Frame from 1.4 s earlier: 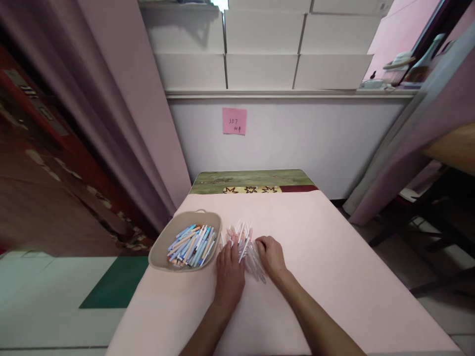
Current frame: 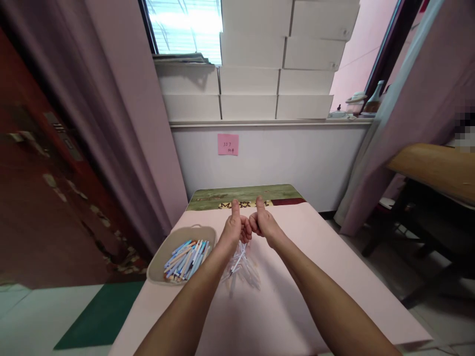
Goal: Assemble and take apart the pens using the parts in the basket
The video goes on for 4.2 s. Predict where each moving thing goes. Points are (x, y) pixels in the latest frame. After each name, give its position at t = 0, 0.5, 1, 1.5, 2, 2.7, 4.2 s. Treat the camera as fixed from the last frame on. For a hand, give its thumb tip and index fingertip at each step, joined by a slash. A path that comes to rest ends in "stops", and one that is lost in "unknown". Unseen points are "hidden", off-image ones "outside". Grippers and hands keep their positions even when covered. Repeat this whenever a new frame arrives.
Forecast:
white pen refill: (238, 259) (238, 259) (238, 259) (238, 259) (238, 259) (242, 268) (244, 281)
left hand: (234, 202)/(251, 229) (234, 204)/(254, 232) (231, 273)/(231, 288) (226, 273)/(228, 286) (224, 271)/(226, 284) (235, 281)/(237, 265) (247, 282)/(248, 290)
right hand: (260, 197)/(255, 229) (259, 200)/(257, 233) (262, 239)/(263, 247) (258, 234)/(256, 239) (250, 253)/(243, 251) (250, 260)/(250, 263) (249, 275)/(251, 263)

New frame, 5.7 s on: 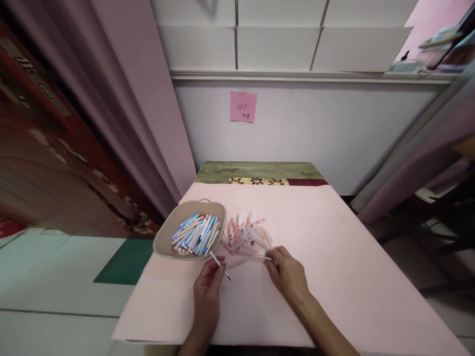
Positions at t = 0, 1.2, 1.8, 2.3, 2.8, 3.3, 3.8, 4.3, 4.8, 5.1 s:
white pen refill: (220, 265) (223, 258) (224, 255) (221, 232) (226, 240) hidden hidden hidden (221, 251) (236, 265)
translucent pen barrel: hidden hidden (255, 238) (259, 244) (276, 235) (265, 244) (264, 250) (247, 252) (260, 242) hidden
left hand: (224, 267)/(224, 261) (227, 263)/(228, 258) (228, 257)/(229, 255) (228, 232)/(228, 233) (228, 249)/(229, 244) (229, 255)/(239, 247) (227, 255)/(238, 248) (235, 254)/(237, 232) (224, 251)/(229, 242) (238, 262)/(240, 263)
right hand: (270, 260)/(266, 258) (242, 246)/(237, 243) (260, 231)/(257, 231) (263, 247)/(257, 245) (282, 240)/(280, 240) (269, 247)/(269, 252) (268, 250)/(267, 254) (253, 265)/(250, 263) (267, 250)/(264, 251) (270, 249)/(266, 250)

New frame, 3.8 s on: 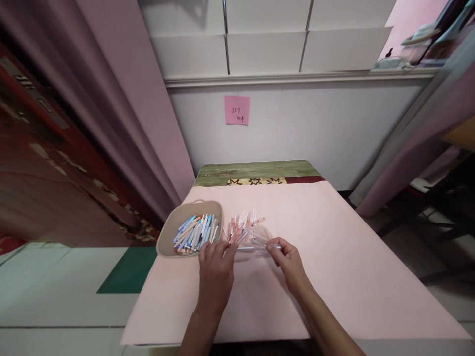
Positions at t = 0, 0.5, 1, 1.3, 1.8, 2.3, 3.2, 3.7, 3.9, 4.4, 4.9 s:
white pen refill: hidden hidden (223, 250) (238, 262) (235, 264) (231, 259) (251, 258) (249, 260) (247, 260) (251, 260) hidden
translucent pen barrel: (264, 246) (248, 249) (260, 239) hidden hidden hidden (269, 239) (259, 249) (253, 252) (255, 251) (260, 275)
left hand: (229, 254)/(239, 246) (236, 251)/(237, 230) (225, 250)/(230, 241) (240, 260)/(242, 260) (236, 258)/(238, 260) (230, 257)/(236, 257) (246, 270)/(247, 262) (245, 270)/(247, 262) (244, 270)/(246, 263) (249, 264)/(254, 265) (265, 268)/(267, 270)
right hand: (268, 246)/(268, 251) (254, 261)/(252, 260) (267, 246)/(265, 248) (270, 246)/(267, 247) (264, 245)/(265, 249) (267, 246)/(267, 248) (276, 229)/(274, 234) (263, 239)/(264, 243) (255, 245)/(255, 247) (258, 241)/(258, 247) (265, 240)/(270, 250)

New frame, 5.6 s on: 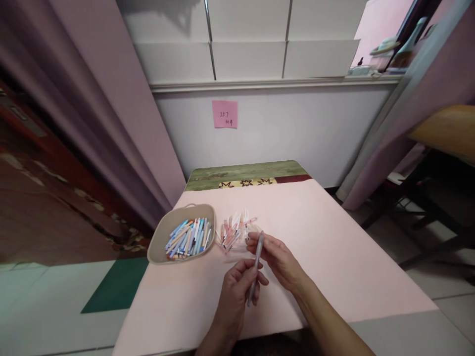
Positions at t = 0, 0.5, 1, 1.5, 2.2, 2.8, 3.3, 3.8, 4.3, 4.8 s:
translucent pen barrel: (255, 268) (258, 269) (267, 261) (276, 238) (270, 207) (269, 235) (299, 196) stops
left hand: (257, 265)/(260, 267) (260, 266)/(263, 269) (268, 261)/(270, 263) (276, 241)/(277, 245) (269, 221)/(268, 225) (259, 243)/(261, 228) (248, 259)/(250, 259) (249, 261)/(250, 259) (247, 262)/(251, 267) (245, 264)/(250, 268)
right hand: (265, 238)/(252, 238) (263, 244)/(258, 245) (269, 241)/(267, 241) (285, 222)/(274, 220) (270, 206)/(268, 208) (278, 242)/(276, 242) (303, 204)/(304, 206) (306, 202)/(308, 205) (311, 202)/(314, 202) (247, 232)/(245, 233)

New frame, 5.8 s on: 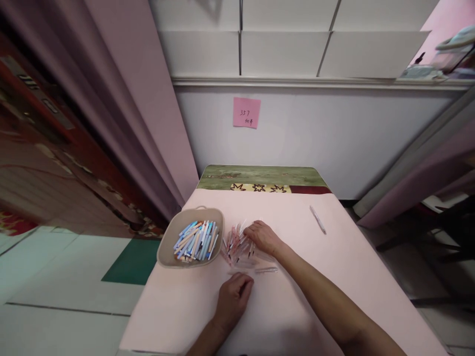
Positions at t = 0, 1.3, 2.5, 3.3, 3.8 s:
white pen refill: hidden (285, 239) (277, 240) (225, 268) (218, 264)
left hand: (250, 283)/(254, 288) (250, 261)/(255, 266) (266, 266)/(265, 263) (229, 273)/(226, 266) (221, 269)/(218, 261)
right hand: (248, 237)/(246, 237) (291, 237)/(287, 234) (280, 237)/(277, 232) (261, 247)/(258, 248) (246, 253)/(246, 253)

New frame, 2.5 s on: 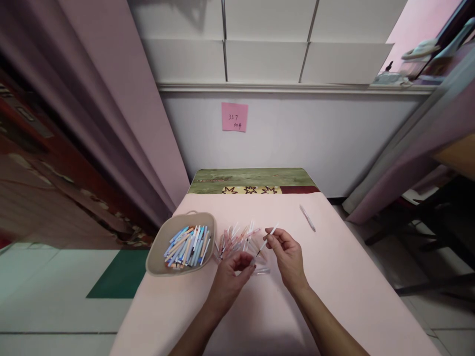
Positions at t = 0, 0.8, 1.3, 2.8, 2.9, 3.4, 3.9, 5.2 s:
white pen refill: (266, 240) (216, 272) (210, 269) (242, 258) (242, 264) hidden hidden hidden
translucent pen barrel: hidden hidden hidden (251, 236) (251, 237) (252, 249) (255, 246) (251, 244)
left hand: (256, 266)/(255, 264) (220, 277)/(217, 270) (212, 273)/(210, 266) (247, 262)/(244, 257) (248, 260)/(246, 255) (251, 259)/(254, 253) (256, 254)/(257, 248) (255, 253)/(255, 247)
right hand: (268, 236)/(266, 232) (253, 249)/(249, 250) (239, 255)/(238, 256) (254, 230)/(253, 236) (255, 229)/(251, 235) (256, 234)/(249, 232) (259, 230)/(251, 229) (255, 235)/(246, 236)

